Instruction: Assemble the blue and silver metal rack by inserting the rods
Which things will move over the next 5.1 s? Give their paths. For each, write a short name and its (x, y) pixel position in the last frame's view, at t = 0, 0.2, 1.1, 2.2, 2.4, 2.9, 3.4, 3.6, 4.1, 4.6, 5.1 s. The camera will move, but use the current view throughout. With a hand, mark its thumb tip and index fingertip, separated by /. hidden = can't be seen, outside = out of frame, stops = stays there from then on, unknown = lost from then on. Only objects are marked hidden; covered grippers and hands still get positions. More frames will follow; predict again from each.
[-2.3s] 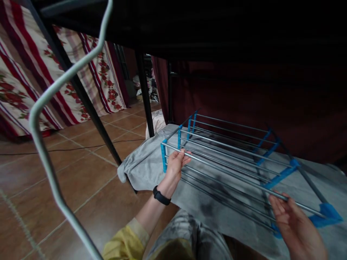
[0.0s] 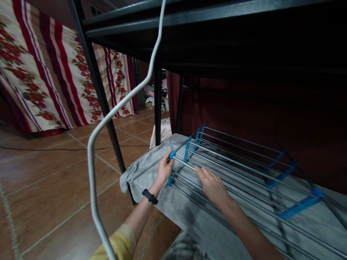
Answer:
blue and silver metal rack: (240, 181) (240, 180) (242, 182) (243, 183) (242, 183) (241, 184) (233, 177) (229, 174) (231, 171) (229, 171) (228, 172)
left hand: (175, 160)/(174, 151) (176, 161)/(175, 151) (171, 172)/(170, 162) (175, 171)/(176, 166) (175, 171)/(176, 167) (175, 172)/(177, 167) (175, 172)/(173, 163) (188, 184)/(191, 174) (193, 183)/(200, 181) stops
right hand: (206, 178)/(196, 168) (206, 179)/(195, 169) (201, 198)/(196, 186) (210, 194)/(202, 185) (209, 192)/(201, 185) (205, 191)/(201, 184) (211, 194)/(206, 189) (213, 192)/(208, 189) (250, 225)/(243, 214) outside outside/(330, 258)

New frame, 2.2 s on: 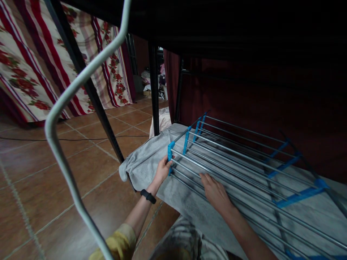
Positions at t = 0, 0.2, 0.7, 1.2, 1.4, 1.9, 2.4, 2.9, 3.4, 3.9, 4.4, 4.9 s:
blue and silver metal rack: (243, 174) (243, 174) (241, 175) (234, 169) (232, 166) (235, 163) (232, 163) stops
left hand: (173, 162)/(174, 157) (173, 162)/(174, 158) (173, 163)/(175, 158) (173, 163)/(171, 154) (186, 175)/(190, 165) (191, 174)/(198, 171) (193, 175)/(199, 172) (193, 174)/(199, 171) (193, 173)/(198, 171) (192, 172)/(199, 171) (191, 171)/(198, 170) (190, 169)/(198, 169)
right hand: (208, 184)/(200, 176) (207, 183)/(200, 176) (203, 182)/(200, 174) (210, 185)/(204, 179) (211, 183)/(207, 179) (247, 215)/(242, 205) (326, 254)/(342, 251) (329, 252)/(324, 245) (330, 251)/(322, 246) (331, 251)/(322, 246) (329, 251)/(320, 247) (330, 251)/(321, 244)

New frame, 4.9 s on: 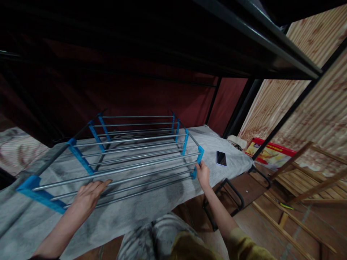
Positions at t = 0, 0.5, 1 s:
left hand: (97, 191)/(111, 182) (96, 192)/(112, 182) (43, 223)/(27, 217)

